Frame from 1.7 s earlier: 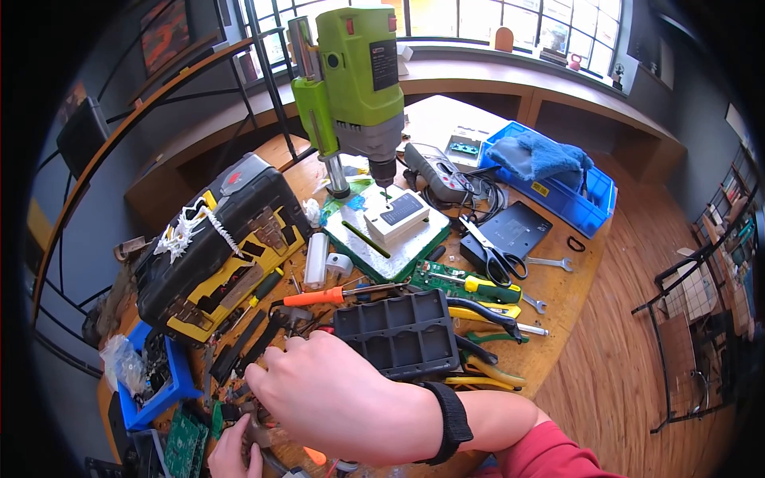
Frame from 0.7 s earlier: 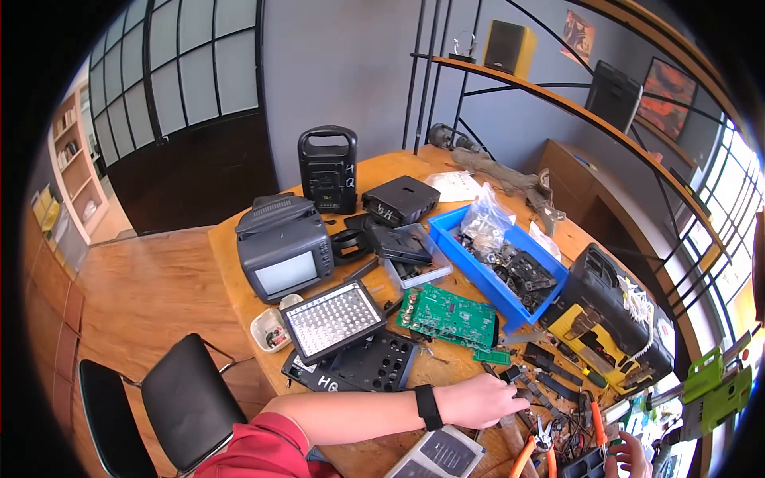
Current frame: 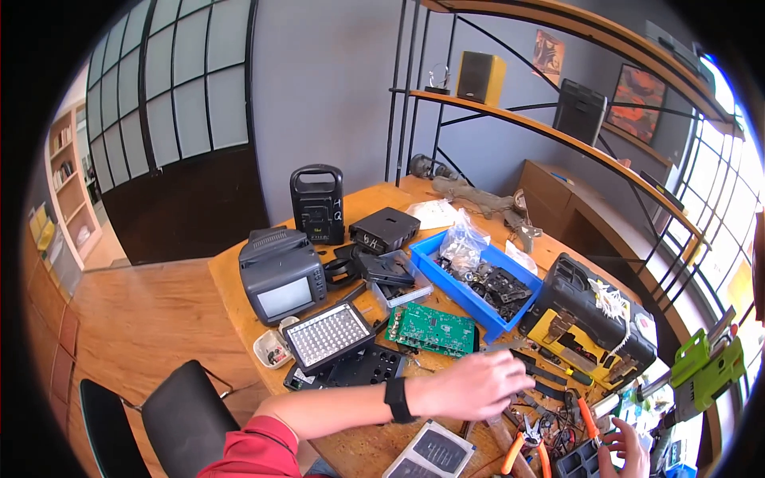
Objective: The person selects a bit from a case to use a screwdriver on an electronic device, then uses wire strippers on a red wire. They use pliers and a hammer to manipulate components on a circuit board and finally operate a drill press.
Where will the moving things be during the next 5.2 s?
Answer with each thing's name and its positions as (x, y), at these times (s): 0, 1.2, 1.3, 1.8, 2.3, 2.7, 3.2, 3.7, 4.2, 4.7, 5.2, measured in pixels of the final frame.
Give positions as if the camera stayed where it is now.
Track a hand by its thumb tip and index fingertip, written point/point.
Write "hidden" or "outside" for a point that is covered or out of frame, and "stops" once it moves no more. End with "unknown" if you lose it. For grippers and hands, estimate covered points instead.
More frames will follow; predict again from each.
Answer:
small gray portable TV with antenna: (282, 277) (288, 284) (287, 284) (288, 285) (288, 284) (288, 284) (289, 284) (293, 272) (297, 268) (303, 272) (294, 270)
left hand: (506, 402)/(528, 379) (313, 251)/(308, 234) (311, 249)/(309, 236) (312, 250)/(309, 243) (316, 249)/(312, 246) (315, 203)/(302, 204) (313, 196)/(316, 202) (295, 133)/(303, 151) (307, 133)/(317, 144) (316, 206)/(321, 213) (303, 201)/(306, 211)

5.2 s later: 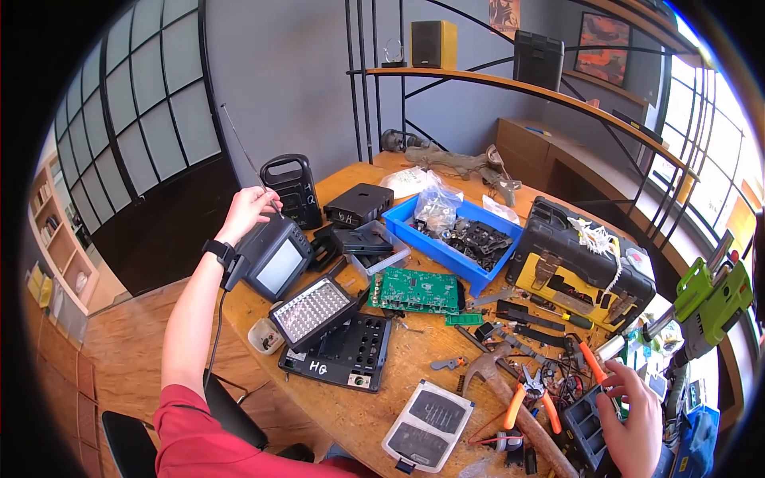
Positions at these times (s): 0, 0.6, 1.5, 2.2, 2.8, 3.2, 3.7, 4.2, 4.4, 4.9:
black LED light panel: (312, 311) (312, 311) (312, 311) (312, 311) (312, 311) (312, 311) (312, 311) (322, 317) (327, 308) (470, 363)
left hand: (270, 191)/(276, 199) (285, 193)/(290, 202) (265, 271)/(279, 220) (335, 261)/(332, 259) (331, 276)/(323, 268) (329, 263)/(327, 251) (333, 259)/(327, 248) (333, 343)/(331, 283) (341, 327)/(343, 264) (475, 389)/(468, 285)
right hand: (606, 394)/(610, 363) (606, 397)/(614, 364) (602, 408)/(614, 369) (610, 402)/(619, 368) (611, 401)/(621, 367) (612, 403)/(622, 368) (606, 414)/(618, 375) (608, 415)/(620, 376) (607, 415)/(622, 375) (502, 445)/(555, 337)

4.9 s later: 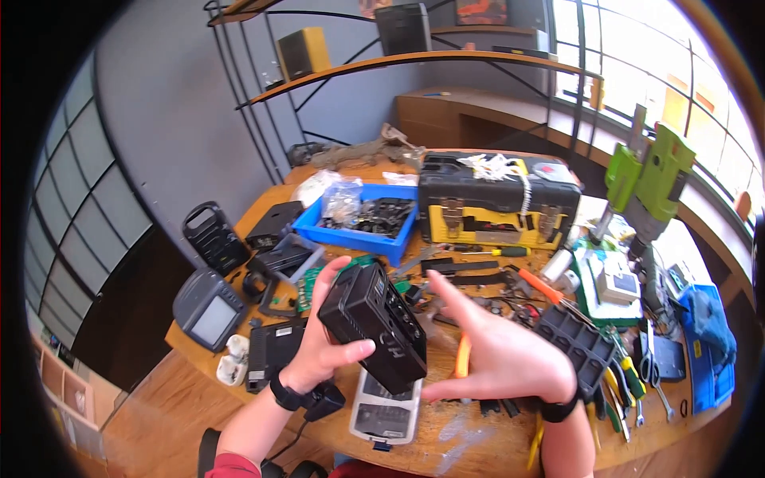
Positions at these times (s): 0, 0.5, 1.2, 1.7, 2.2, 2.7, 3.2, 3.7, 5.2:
black LED light panel: (373, 325) (389, 356) (381, 369) (380, 335) (366, 326) (352, 325) (357, 332) (355, 327) (349, 331)
green and yellow screwdriver: (629, 373) (629, 373) (627, 377) (626, 380) (636, 369) (660, 341) (668, 350) (709, 338) (333, 310)
left hand: (374, 346)/(345, 256) (364, 394)/(362, 321) (365, 401)/(370, 338) (360, 360)/(361, 303) (361, 347)/(353, 300) (358, 345)/(345, 308) (362, 352)/(357, 306) (357, 342)/(354, 297) (358, 352)/(356, 303)
right hand: (425, 394)/(440, 272) (421, 389)/(403, 305) (585, 365)/(591, 338) (631, 398)/(639, 385) (636, 389)/(647, 376) (673, 341)/(683, 338) (688, 333)/(683, 347) (734, 323)/(728, 330) (345, 301)/(333, 281)

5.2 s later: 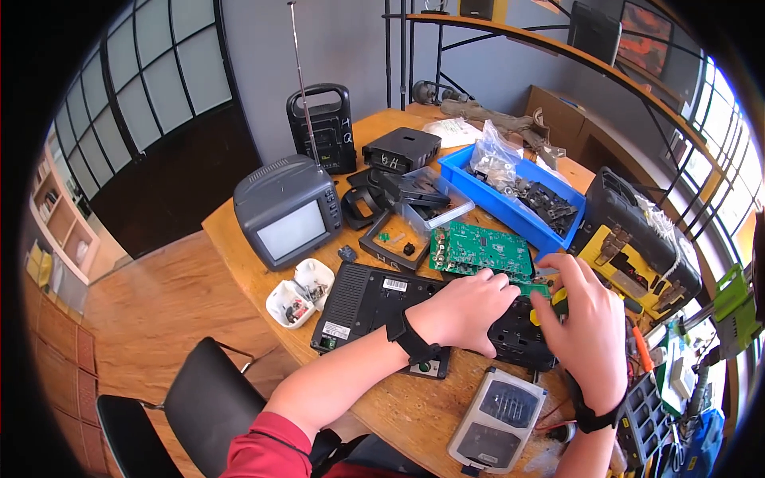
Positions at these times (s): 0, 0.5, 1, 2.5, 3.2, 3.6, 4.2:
black LED light panel: (520, 332) (521, 332) (448, 203) (391, 258) stops
flat black device marked HQ: (380, 313) (380, 313) (380, 313) (395, 320) (411, 327) (414, 367) (476, 362)
green and yellow screwdriver: (547, 311) (577, 295) (681, 295) (682, 291) (684, 291) (674, 293) (577, 305)
left hand: (486, 349)/(512, 293) (487, 350)/(515, 293) (424, 232)/(428, 167) (373, 380)/(398, 341) (399, 403)/(409, 360) (393, 425)/(427, 370) (451, 410)/(494, 345)
right hand: (546, 299)/(549, 270) (577, 274)/(582, 256) (695, 271)/(703, 249) (686, 267)/(697, 253) (687, 269)/(698, 257) (681, 276)/(687, 266) (573, 308)/(575, 294)

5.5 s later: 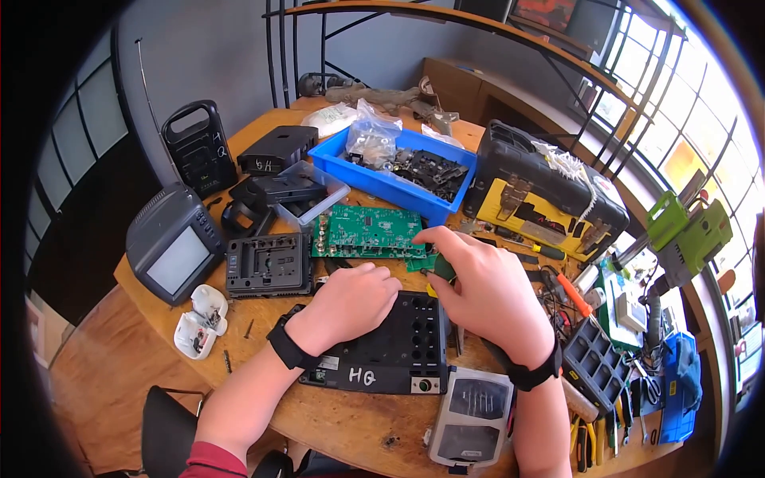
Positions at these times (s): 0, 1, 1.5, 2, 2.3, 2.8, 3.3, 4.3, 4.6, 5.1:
green and yellow screwdriver: (441, 275) (463, 285) (476, 291) (444, 309) hidden hidden hidden (459, 288) (469, 271) (445, 296)
left hand: (389, 299)/(391, 291) (380, 303)/(385, 294) (381, 306)/(385, 292) (380, 306)/(385, 291) (467, 274)/(482, 237) (509, 286)/(516, 265) (498, 283)/(499, 264) (502, 296)/(508, 269) (461, 293)/(479, 236) (480, 326)/(490, 266)
right hand: (433, 276)/(426, 246) (437, 274)/(442, 244) (457, 293)/(454, 261) (441, 319)/(430, 285) (452, 293)/(457, 269) (450, 303)/(443, 293) (445, 310)/(441, 289) (441, 302)/(439, 284) (462, 295)/(455, 267) (446, 316)/(435, 290)

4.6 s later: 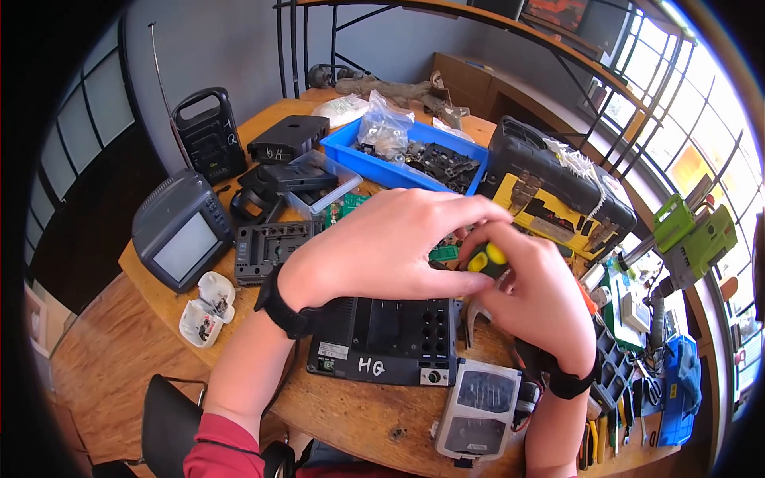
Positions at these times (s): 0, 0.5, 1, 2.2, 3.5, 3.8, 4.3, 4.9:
green and yellow screwdriver: (485, 262) (460, 286) (440, 299) (430, 297) (462, 292) (453, 296) (497, 319) (448, 278)
left hand: (477, 283)/(495, 228) (495, 317)/(504, 258) (486, 275)/(479, 248) (473, 259)/(469, 235) (468, 286)/(459, 258) (455, 268)/(436, 251) (482, 327)/(492, 286) (435, 292)/(442, 258)
right hand: (478, 286)/(471, 257) (459, 307)/(449, 281) (434, 305)/(441, 279) (432, 323)/(440, 300) (450, 298)/(450, 259) (456, 302)/(451, 272) (508, 250)/(494, 244) (455, 307)/(454, 264)

